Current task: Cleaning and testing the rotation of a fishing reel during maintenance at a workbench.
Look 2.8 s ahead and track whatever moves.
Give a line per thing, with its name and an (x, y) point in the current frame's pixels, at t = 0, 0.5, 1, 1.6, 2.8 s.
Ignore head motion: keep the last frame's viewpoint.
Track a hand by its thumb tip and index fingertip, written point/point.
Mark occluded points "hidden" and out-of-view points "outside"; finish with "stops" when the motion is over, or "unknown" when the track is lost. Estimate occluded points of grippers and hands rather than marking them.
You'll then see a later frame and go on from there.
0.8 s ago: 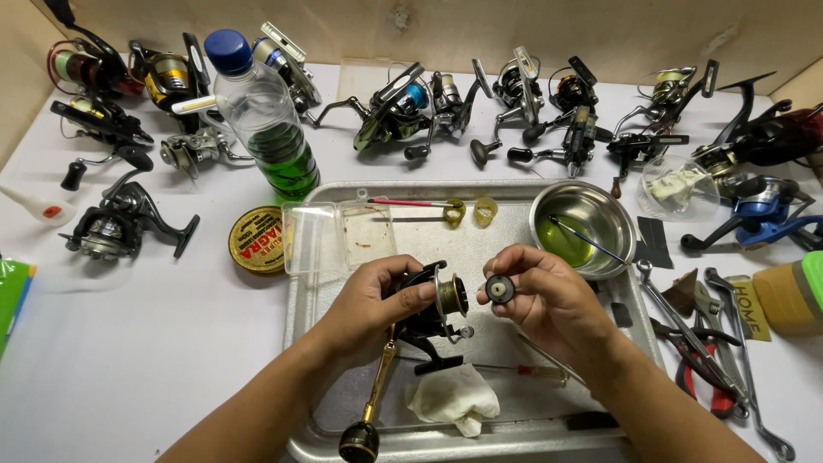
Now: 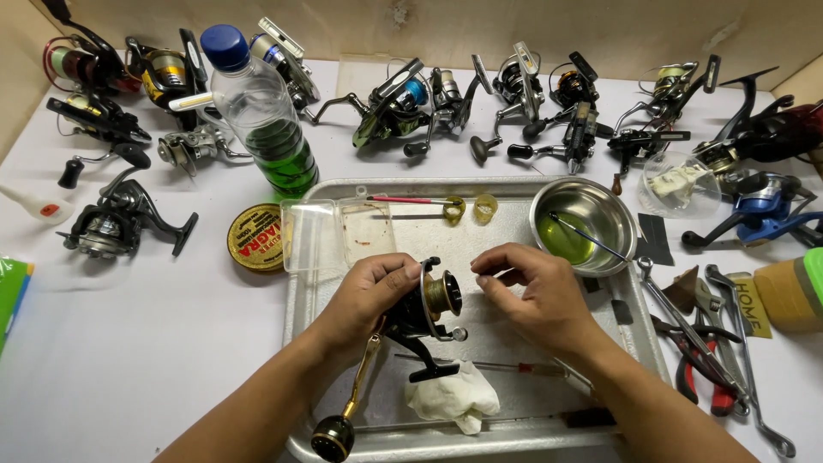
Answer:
black fishing reel with gold handle: (408, 315) (411, 323) (418, 327) (401, 304) (390, 293)
black and gold reel spool: (442, 295) (448, 308) (458, 312) (498, 253) (447, 240)
left hand: (424, 267)/(431, 295) (436, 280)/(438, 308) (438, 286)/(433, 305) (412, 259)/(431, 289) (385, 230)/(416, 269)
right hand: (482, 281)/(474, 269) (472, 285)/(466, 278) (458, 332)/(456, 289) (498, 275)/(506, 235) (488, 269)/(489, 264)

